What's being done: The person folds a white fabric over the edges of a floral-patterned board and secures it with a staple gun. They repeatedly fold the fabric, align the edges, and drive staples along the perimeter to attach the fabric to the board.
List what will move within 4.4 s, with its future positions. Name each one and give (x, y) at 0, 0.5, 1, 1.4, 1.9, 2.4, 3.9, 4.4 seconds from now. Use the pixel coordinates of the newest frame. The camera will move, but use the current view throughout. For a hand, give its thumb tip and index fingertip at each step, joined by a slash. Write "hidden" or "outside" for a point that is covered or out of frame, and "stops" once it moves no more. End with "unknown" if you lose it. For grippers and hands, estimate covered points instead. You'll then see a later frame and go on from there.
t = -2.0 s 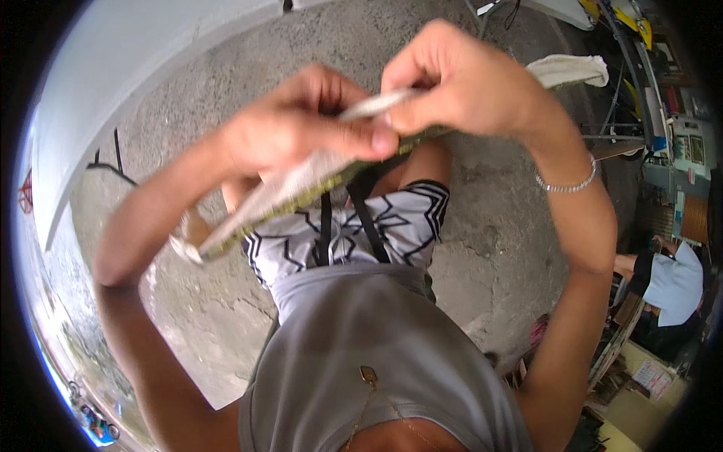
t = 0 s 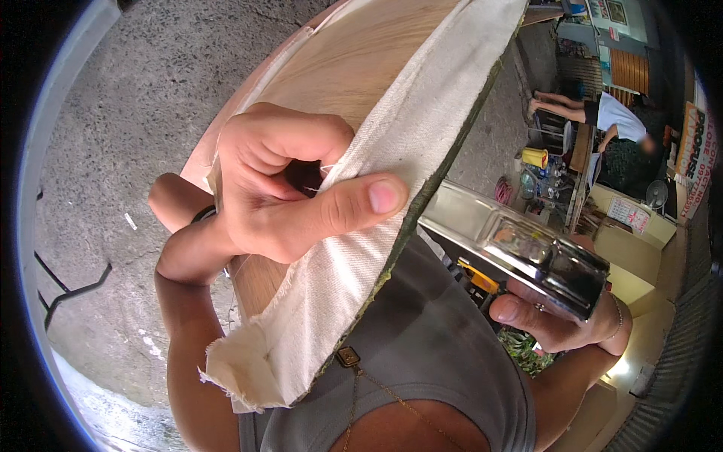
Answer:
floral painted board with white canvas edges: (378, 158) (378, 151) (365, 133) (310, 117) (289, 105) (280, 136) (336, 86) (329, 91)
chrome and yellow staple gun: (520, 254) (525, 250) (624, 120) hidden hidden hidden hidden hidden
left hand: (397, 192)/(332, 206) (397, 188)/(317, 198) (366, 133)/(321, 164) (356, 89)/(338, 103) (296, 24)/(266, 25) (125, 205)/(100, 183) (216, 80)/(163, 105) (223, 83)/(166, 126)
right hand: (507, 313)/(499, 252) (492, 320)/(479, 266) (605, 158)/(595, 71) unknown

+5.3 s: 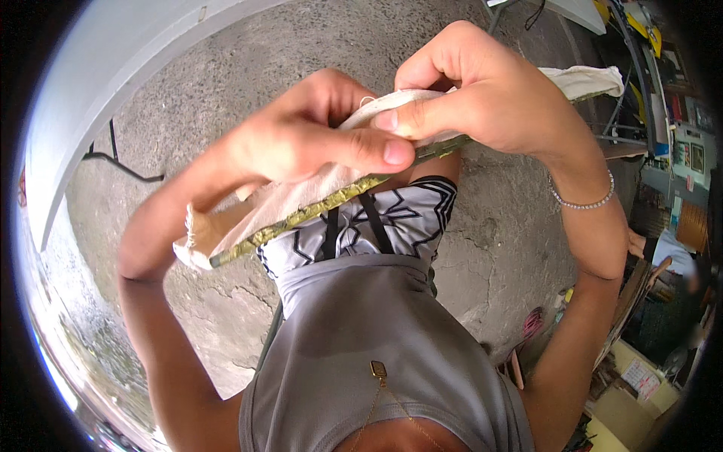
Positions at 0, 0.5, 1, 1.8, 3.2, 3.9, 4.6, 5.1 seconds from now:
floral painted board with white canvas edges: (390, 164) (397, 120) (407, 146) (407, 170) (401, 178) (404, 175) (425, 162) (397, 131)
chrome and yellow staple gun: hidden hidden (634, 60) (490, 310) (489, 309) (494, 306) (503, 75) outside
left hand: (416, 164)/(387, 178) (401, 148)/(386, 170) (392, 155)/(382, 179) (405, 210)/(386, 223) (406, 217)/(398, 227) (405, 212)/(410, 221) (408, 164)/(411, 175) (274, 74)/(300, 87)
right hand: (397, 133)/(411, 136) outside unknown

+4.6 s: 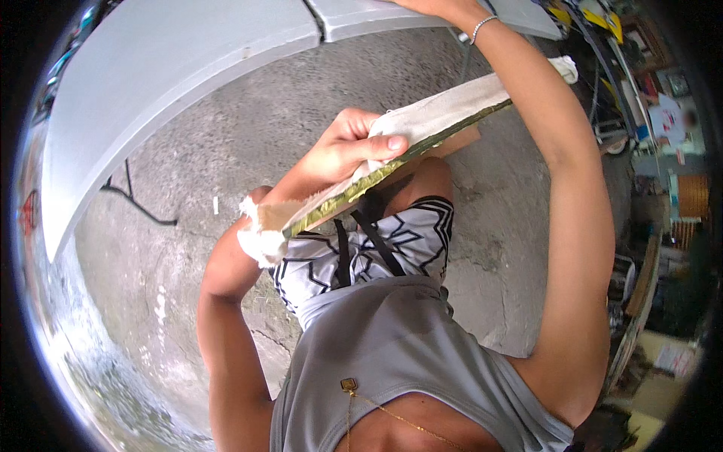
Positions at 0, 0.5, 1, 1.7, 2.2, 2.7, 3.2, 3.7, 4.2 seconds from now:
floral painted board with white canvas edges: (412, 141) (390, 134) (378, 140) (384, 138) (383, 140) (383, 135) (369, 128) (369, 122) (359, 102)
chrome and yellow staple gun: (447, 66) (416, 3) (416, 3) (416, 3) (416, 3) (416, 3) hidden hidden hidden
left hand: (400, 142)/(404, 155) (300, 90)/(314, 109) (233, 123)/(227, 103) (339, 84)/(304, 78) (327, 75)/(307, 82) (338, 75)/(311, 74) (326, 92)/(312, 82) (370, 102)/(357, 128) (348, 110)/(355, 123)
right hand: outside (360, 85)/(361, 80) (352, 77)/(360, 80) (350, 75)/(340, 75) (342, 75)/(334, 77) (341, 75)/(343, 81) (350, 88)/(355, 92) (364, 102)/(375, 104) (375, 5)/outside

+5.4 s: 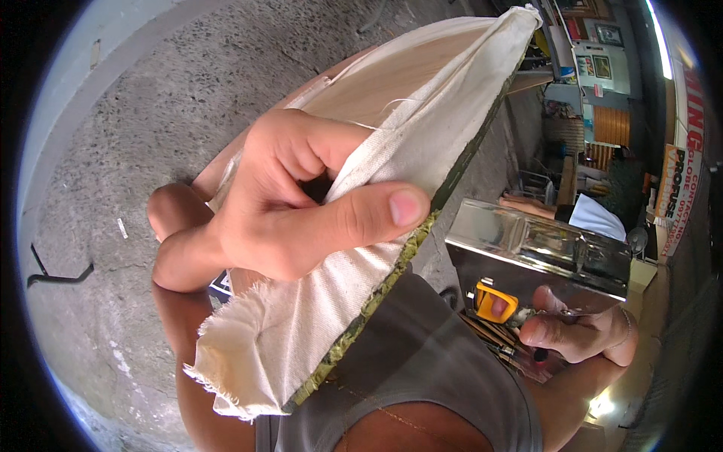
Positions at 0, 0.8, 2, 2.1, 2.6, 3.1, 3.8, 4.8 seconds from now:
floral painted board with white canvas edges: (390, 164) (388, 168) (387, 177) (388, 177) (390, 186) (418, 175) (396, 175) (375, 197)
chrome and yellow staple gun: (537, 260) (531, 251) (538, 254) (540, 252) (540, 254) (591, 47) hidden outside
left hand: (416, 206)/(395, 222) (415, 213)/(404, 223) (424, 220)/(400, 237) (426, 219)/(401, 238) (425, 222)/(414, 230) (403, 189)/(384, 213) (377, 201)/(370, 201) (217, 354)/(159, 310)
right hand: (514, 351)/(507, 282) (510, 349)/(499, 269) (487, 347)/(496, 271) (486, 349)/(496, 266) (478, 341)/(478, 258) outside (373, 64)/outside (365, 167)/(303, 146)

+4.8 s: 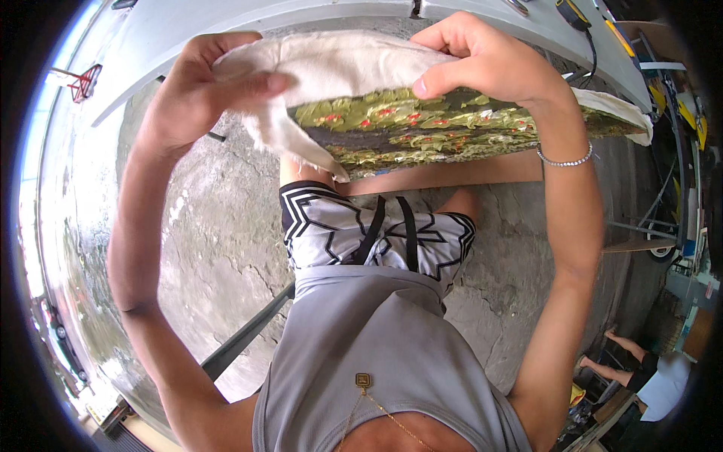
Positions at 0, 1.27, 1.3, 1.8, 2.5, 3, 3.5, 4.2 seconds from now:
floral painted board with white canvas edges: (418, 124) (431, 133) (431, 134) (434, 131) (430, 126) (420, 122) (444, 127) (404, 110)
left hand: (280, 89)/(278, 75) (386, 88)/(364, 81) (383, 88)/(362, 79) (387, 76)/(373, 41) (390, 76)/(372, 69) (389, 94)/(384, 90) (403, 121)/(386, 121) (400, 111)/(401, 127)
right hand: (418, 96)/(398, 81) (403, 63)/(420, 78) (403, 63)/(421, 78) (406, 75)/(407, 83) (410, 76)/(426, 77) (408, 89)/(421, 99) (413, 113)/(412, 114) outside

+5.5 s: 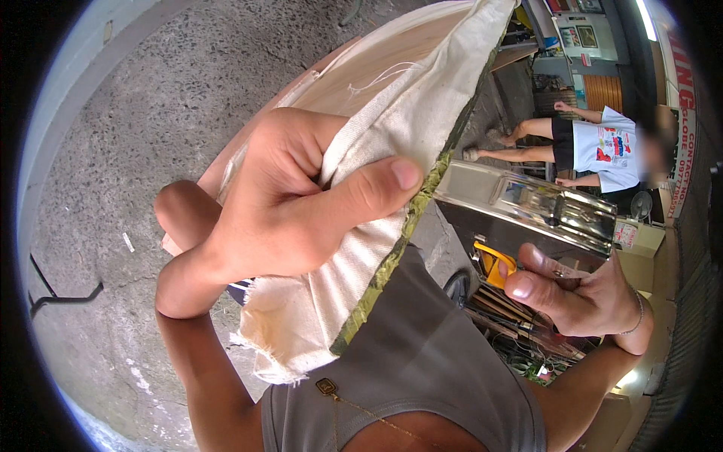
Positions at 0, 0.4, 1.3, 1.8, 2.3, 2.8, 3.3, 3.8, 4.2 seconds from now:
floral painted board with white canvas edges: (384, 153) (398, 216) (405, 212) (400, 172) (409, 156) (385, 159) (396, 144) (393, 141) (400, 144)
chrome and yellow staple gun: (525, 224) (519, 277) (518, 277) (622, 112) (603, 59) outside stops
left hand: (410, 181)/(401, 192) (420, 249)/(411, 249) (427, 250)/(414, 253) (394, 187)/(378, 215) (376, 192)/(373, 202) (332, 181)/(327, 181) (314, 235)/(226, 195) (297, 181)/(246, 186) (287, 177)/(262, 197)
right hand: (501, 294)/(520, 271) (488, 333)/(510, 315) (480, 318)/(484, 269) (606, 85)/(576, 54) outside (359, 175)/(307, 132) (338, 141)/(309, 106) (305, 132)/(269, 108) (310, 127)/(288, 101)

